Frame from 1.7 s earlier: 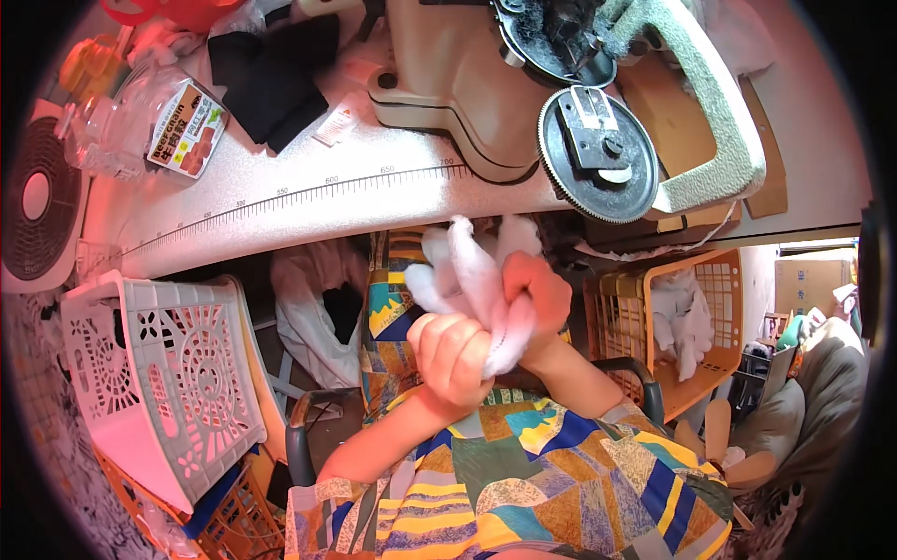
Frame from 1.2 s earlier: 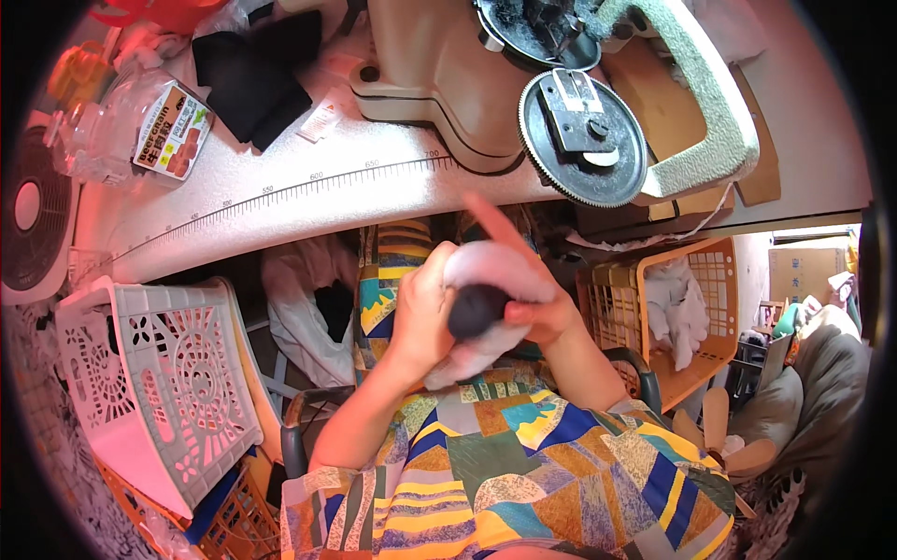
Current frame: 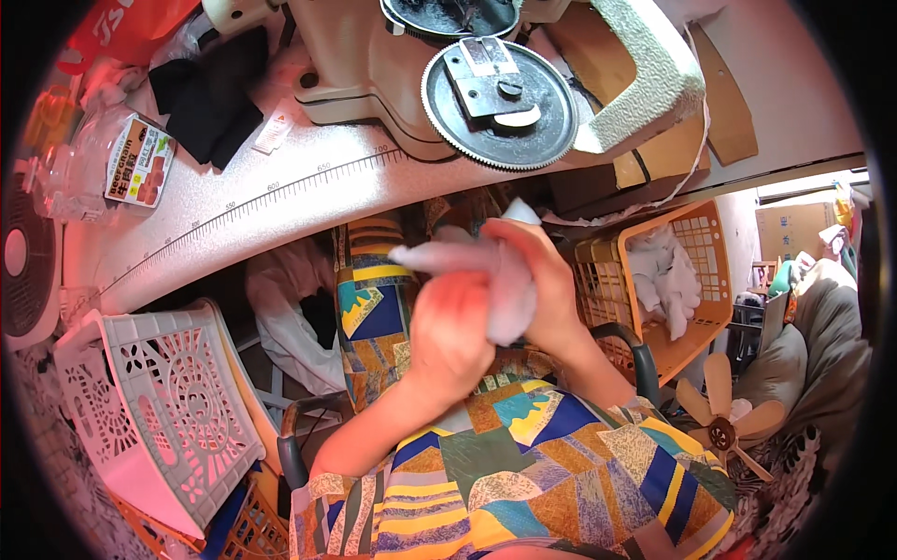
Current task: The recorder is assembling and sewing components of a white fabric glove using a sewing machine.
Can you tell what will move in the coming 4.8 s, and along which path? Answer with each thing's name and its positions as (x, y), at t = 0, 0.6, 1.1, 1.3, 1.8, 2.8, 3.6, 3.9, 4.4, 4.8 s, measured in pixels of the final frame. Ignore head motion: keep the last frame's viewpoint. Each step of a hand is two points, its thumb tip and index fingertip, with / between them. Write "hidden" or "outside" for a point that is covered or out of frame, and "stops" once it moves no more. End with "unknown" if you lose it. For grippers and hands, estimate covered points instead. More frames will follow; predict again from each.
white glove with black lining: (498, 280) (481, 273) (488, 289) (486, 286) (453, 262) (482, 265) (432, 349) (399, 353) (418, 371) (426, 281)
left hand: (485, 311)/(487, 292) (432, 307)/(441, 265) (450, 293)/(445, 242) (444, 294)/(452, 265) (434, 288)/(430, 260) (526, 352)/(537, 323) (296, 286)/(339, 227) (267, 295)/(329, 236) (338, 422)/(333, 357) (305, 267)/(308, 271)
right hand: (492, 279)/(497, 230) (476, 271)/(474, 236) (504, 288)/(502, 179) (507, 301)/(494, 182) (481, 346)/(485, 339) (428, 229)/(425, 159) (390, 409)/(344, 329) (343, 413)/(302, 351) (396, 461)/(333, 418) (524, 258)/(475, 264)

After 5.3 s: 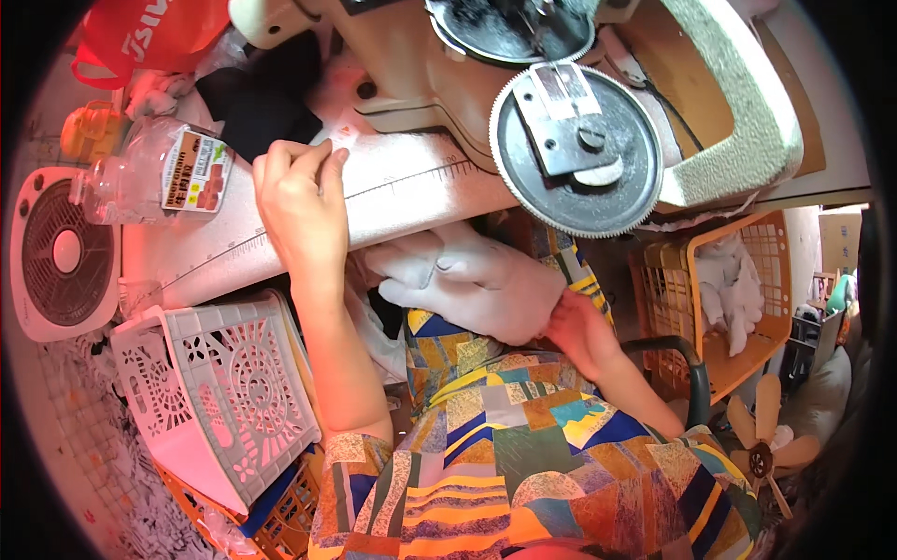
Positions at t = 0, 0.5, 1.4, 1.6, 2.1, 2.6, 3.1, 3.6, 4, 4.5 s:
white glove with black lining: (469, 284) (501, 295) (501, 295) (501, 295) (501, 295) (493, 275) (538, 292) (538, 322) (539, 302) (553, 313)
small stack of white labels: (336, 136) (451, 221) (559, 319) (496, 239) (445, 180) (393, 124) (346, 79) stops
single white care label: hidden hidden (584, 297) (590, 274) (571, 328) (558, 336) (530, 353) (522, 317) (521, 309) (529, 317)
left hand: (338, 157)/(326, 146) (441, 247)/(429, 258) (540, 307)/(534, 305) (469, 216)/(468, 233) (306, 120)/(285, 104) (478, 306)/(464, 278) (458, 274)/(455, 273) (510, 286)/(505, 284) (507, 277)/(497, 284) (512, 300)/(494, 286)
right hand: (568, 291)/(543, 282) (572, 291)/(551, 284) (578, 293)/(584, 261) (604, 268)/(612, 243) (584, 325)/(584, 319) (539, 288)/(540, 281) (569, 351)/(577, 348) (544, 295)/(550, 270) (550, 289)/(558, 268) (542, 291)/(556, 270)

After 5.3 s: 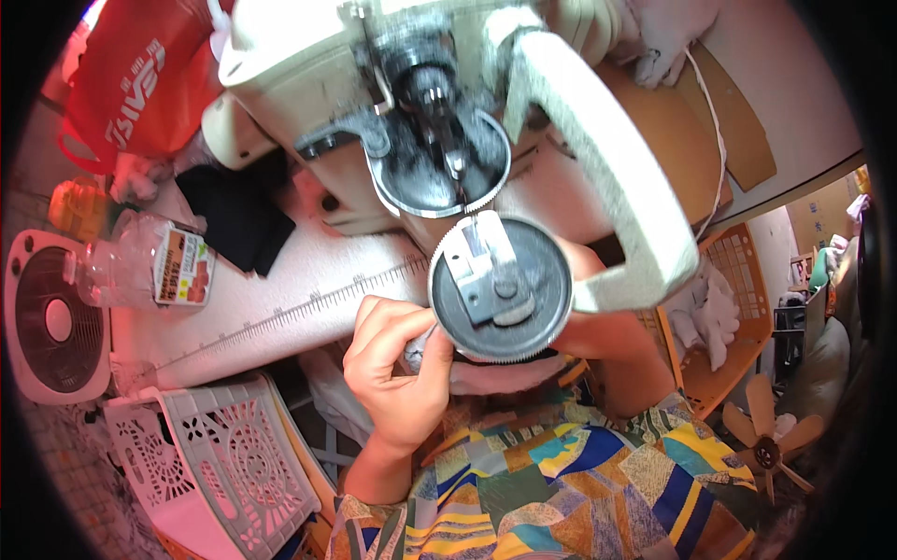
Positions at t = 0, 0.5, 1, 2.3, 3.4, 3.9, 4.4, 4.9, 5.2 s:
white glove with black lining: (491, 372) (425, 277) (437, 258) (494, 379) (476, 387) (461, 356) (445, 236) (430, 237) (550, 207)
left hand: (450, 320)/(442, 315) (400, 276)/(378, 272) (416, 270)/(396, 264) (497, 358)/(480, 346) (471, 370)/(458, 367) (442, 290)/(431, 285) (426, 251)/(391, 259) (421, 260)/(395, 259) (420, 251)/(414, 255)
right hand: (498, 321)/(496, 266) (518, 223)/(507, 193) (547, 201)/(537, 183) (506, 353)/(506, 345) (490, 371)/(495, 352) (492, 298)/(496, 258) (538, 207)/(535, 183) (546, 189)/(543, 181) (550, 172)/(542, 161)

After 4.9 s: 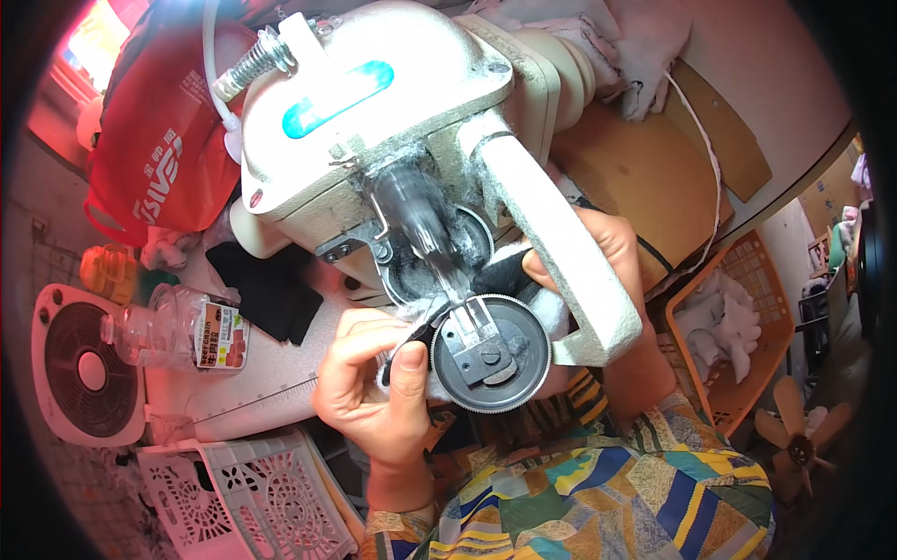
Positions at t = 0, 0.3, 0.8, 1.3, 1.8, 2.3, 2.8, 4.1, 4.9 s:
white glove with black lining: (428, 322) (521, 285) (505, 415) (506, 416) (504, 483) (498, 482) (484, 490) (498, 492) (519, 450)
single white care label: hidden hidden hidden (530, 423) (535, 486) (527, 481) (506, 487) (549, 471) (554, 439)
red-handled thread snips: hidden hidden hidden hidden hidden hidden (610, 347) (552, 440) (582, 399)
long white fabric strip: (716, 224) (716, 224) (716, 224) (716, 224) (716, 224) (696, 255) (680, 259) (658, 343) (665, 330)
long black cord: (655, 255) (655, 255) (655, 255) (655, 255) (655, 255) (655, 255) (644, 244) (583, 338) (618, 338)
dark tuft of lint and thread: hidden hidden hidden hidden hidden hidden hidden (578, 413) (597, 373)
left hand: (423, 339)/(403, 339) (422, 333)/(418, 335) (464, 352)/(448, 332) (508, 422)/(495, 410) (513, 481)/(520, 447) (511, 459)/(522, 441) (488, 470)/(496, 429) (532, 467)/(552, 422) (530, 409)/(532, 394)
right hand: (526, 261)/(522, 255) (527, 245)/(521, 236) (496, 368)/(484, 342) (541, 416)/(545, 405) (591, 402)/(585, 398) (627, 290)/(612, 293) (611, 335)/(605, 331) (566, 439)/(558, 443) (590, 389)/(576, 386)

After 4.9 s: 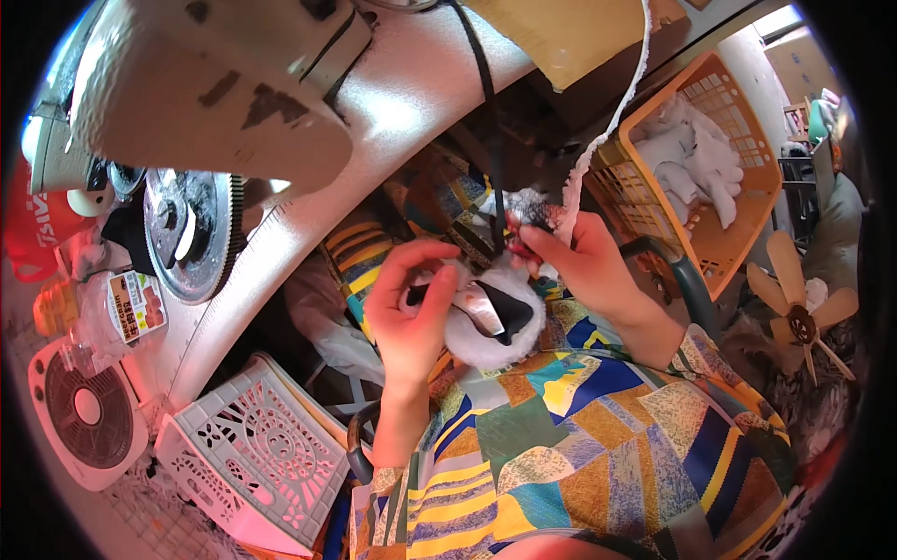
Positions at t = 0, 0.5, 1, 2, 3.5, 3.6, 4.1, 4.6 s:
white glove with black lining: (491, 315) (716, 161) stops
single white care label: (479, 309) (513, 320) (513, 320) hidden hidden hidden hidden hidden
red-handled thread snips: (516, 249) (474, 232) (480, 235) (482, 245) (284, 308) (283, 313) (470, 258) (492, 236)
long white fabric strip: (605, 137) (590, 138) (593, 146) (609, 125) (695, 179) (698, 166) (663, 130) (663, 130)
long black cord: (495, 140) (474, 107) (475, 122) (376, 179) (358, 143) (350, 160) (517, 157) (582, 260)
dark tuft of lint and thread: (530, 213) (512, 222) (524, 234) (516, 242) (302, 313) (304, 320) (533, 286) hidden
left hand: (448, 272)/(444, 252) (499, 259)/(501, 264) (507, 262)/(507, 276) (506, 262)/(507, 252) (289, 311)/(285, 309) (283, 318)/(285, 319) (515, 291)/(510, 259) (530, 272)/(519, 253)
right hand: (524, 235)/(506, 233) (517, 241)/(491, 228) (537, 324)/(564, 257) (554, 267)/(545, 240) (826, 157)/(830, 164) (815, 151)/(818, 156) (608, 288)/(592, 219) (582, 250)/(575, 255)

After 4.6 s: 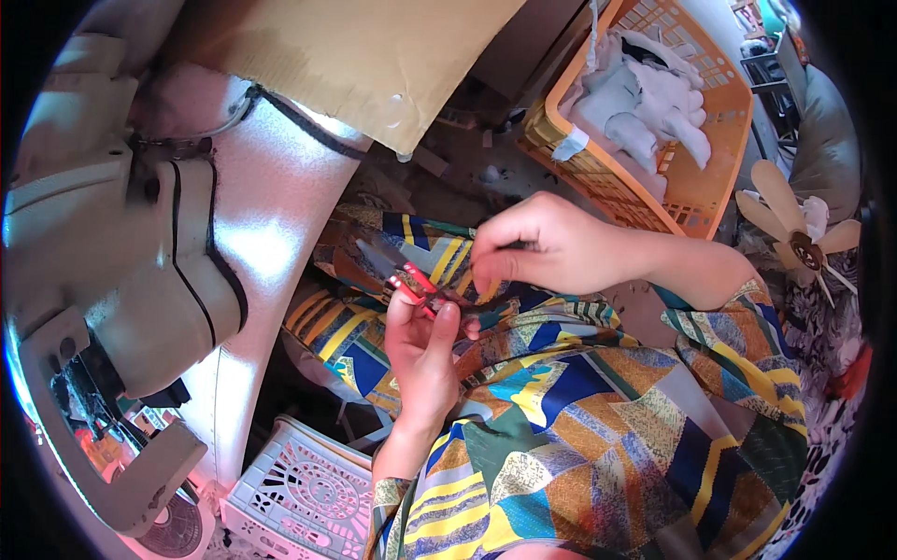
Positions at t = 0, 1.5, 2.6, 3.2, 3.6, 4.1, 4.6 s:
red-handled thread snips: (406, 280) (409, 268) (545, 319) (609, 363) (591, 408) hidden hidden
long black cord: (469, 301) (463, 278) (459, 243) (424, 246) (434, 331) (435, 361) (445, 370)
dark tuft of lint and thread: hidden hidden hidden (475, 333) (460, 430) (454, 443) (455, 449)
left hand: (450, 303)/(438, 286) (412, 305)/(416, 302) (471, 311)/(444, 289) (484, 341)/(499, 327) (470, 442)/(469, 444) (467, 448)/(468, 454) (468, 450)/(468, 456)
right hand: (482, 279)/(484, 280) (497, 286)/(492, 273) (529, 344)/(504, 360) (618, 369)/(599, 406) (594, 405)/(595, 427) (500, 431)/(523, 430) (499, 422)/(516, 410)

